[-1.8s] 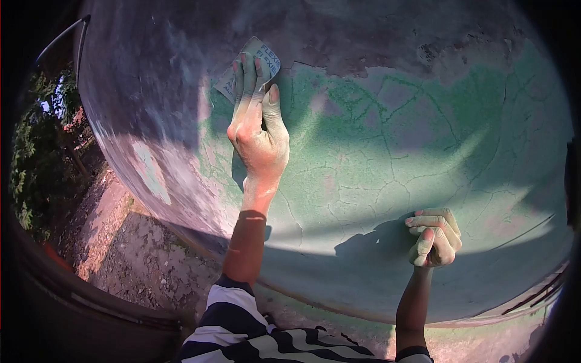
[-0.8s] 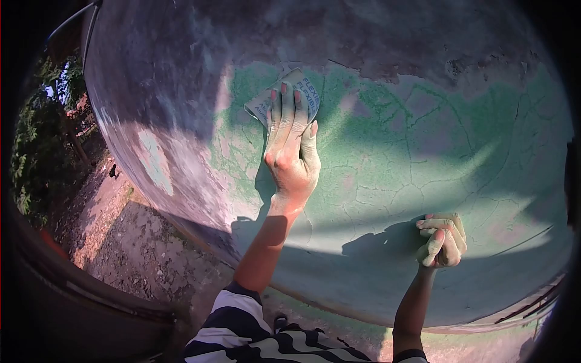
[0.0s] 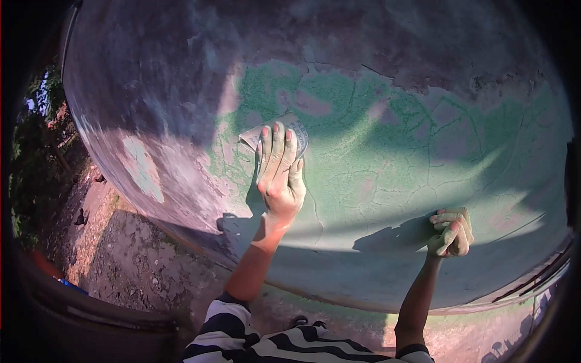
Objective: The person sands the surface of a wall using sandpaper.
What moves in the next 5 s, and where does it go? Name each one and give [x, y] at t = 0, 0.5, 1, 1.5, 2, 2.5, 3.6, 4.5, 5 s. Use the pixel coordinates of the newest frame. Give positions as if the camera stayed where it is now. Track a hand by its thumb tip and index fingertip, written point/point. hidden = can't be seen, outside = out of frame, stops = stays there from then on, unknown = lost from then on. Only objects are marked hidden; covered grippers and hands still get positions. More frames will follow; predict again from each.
sheet of sandpaper: [276, 142] [256, 169] [238, 179] [228, 171] [254, 189] [282, 194] [306, 147] [324, 196] [340, 200]
left hand: [298, 156]/[291, 130] [275, 183]/[266, 162] [255, 191]/[246, 174] [244, 181]/[235, 165] [272, 200]/[263, 182] [297, 209]/[289, 189] [322, 167]/[317, 138] [339, 206]/[336, 184] [352, 213]/[348, 188]
right hand: [455, 220]/[439, 226] [393, 241]/[383, 247] [376, 226]/[369, 235] [371, 225]/[366, 235] [373, 228]/[368, 238] [370, 234]/[369, 242] [354, 242]/[357, 254] [325, 298]/[326, 292] [316, 305]/[316, 298]

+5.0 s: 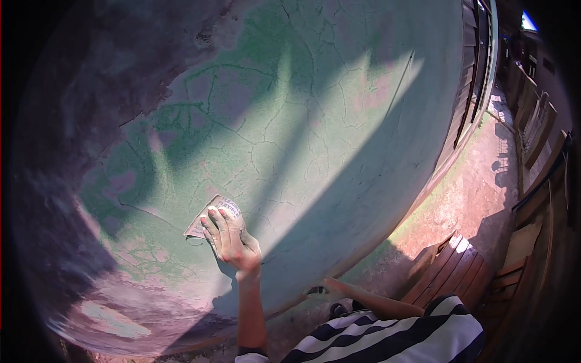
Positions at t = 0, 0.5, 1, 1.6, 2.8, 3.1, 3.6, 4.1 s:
sheet of sandpaper: [215, 219] [233, 200] [225, 109] [335, 104] [373, 91] [372, 81] [374, 73] [375, 63]
left hand: [233, 219]/[213, 205] [255, 202]/[238, 187] [252, 116]/[232, 98] [353, 115]/[343, 97] [385, 102]/[379, 86] [385, 92]/[380, 75] [386, 85]/[382, 67] [387, 77]/[382, 59]
right hand: [310, 297]/[305, 292] [325, 284]/[322, 280] [357, 257]/[352, 253] [385, 240]/[379, 238] [395, 226]/[388, 225] [397, 232]/[390, 231] [398, 225]/[391, 224] [400, 222]/[393, 224]

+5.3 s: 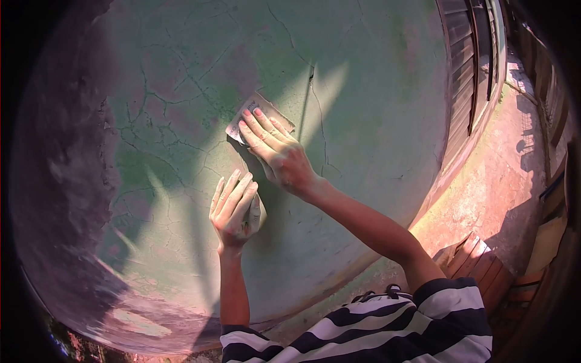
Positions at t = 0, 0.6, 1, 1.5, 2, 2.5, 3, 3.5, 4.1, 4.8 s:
sheet of sandpaper: [259, 122] [247, 113] [243, 112] [243, 117] [251, 125] [263, 143] [252, 135] [235, 111] [238, 107] [290, 122]
left hand: [256, 198]/[257, 187] [252, 238]/[252, 228] [234, 250]/[249, 258] [210, 256]/[224, 259] [209, 259]/[221, 262] [209, 258]/[222, 263] [212, 262]/[223, 262] [202, 257]/[219, 258] [214, 222]/[232, 226] [237, 208]/[252, 208]
right hand: [260, 148]/[243, 124] [250, 142]/[233, 120] [251, 144]/[231, 124] [249, 143]/[229, 127] [253, 149]/[238, 132] [263, 160]/[248, 143] [256, 159]/[238, 144] [242, 138]/[222, 120] [245, 138]/[225, 121] [293, 144]/[276, 130]

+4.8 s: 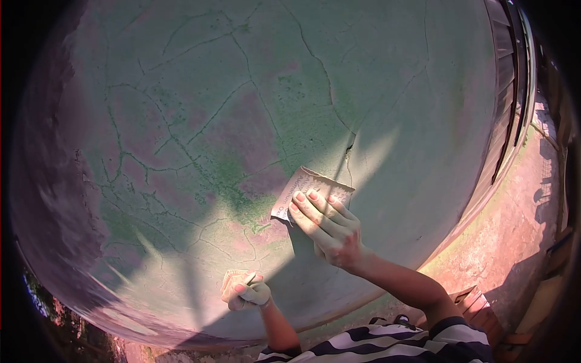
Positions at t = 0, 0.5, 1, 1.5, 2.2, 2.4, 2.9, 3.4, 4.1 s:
sheet of sandpaper: [310, 197] [239, 192] [277, 133] [282, 144] [338, 180] [343, 126] [237, 181] [112, 118] [88, 84]
right hand: [310, 225]/[292, 207] [241, 230]/[219, 208] [276, 181]/[258, 147] [282, 193]/[262, 160] [333, 205]/[327, 181] [334, 177]/[331, 137] [244, 217]/[222, 191] [133, 141]/[104, 125] [119, 104]/[79, 92]

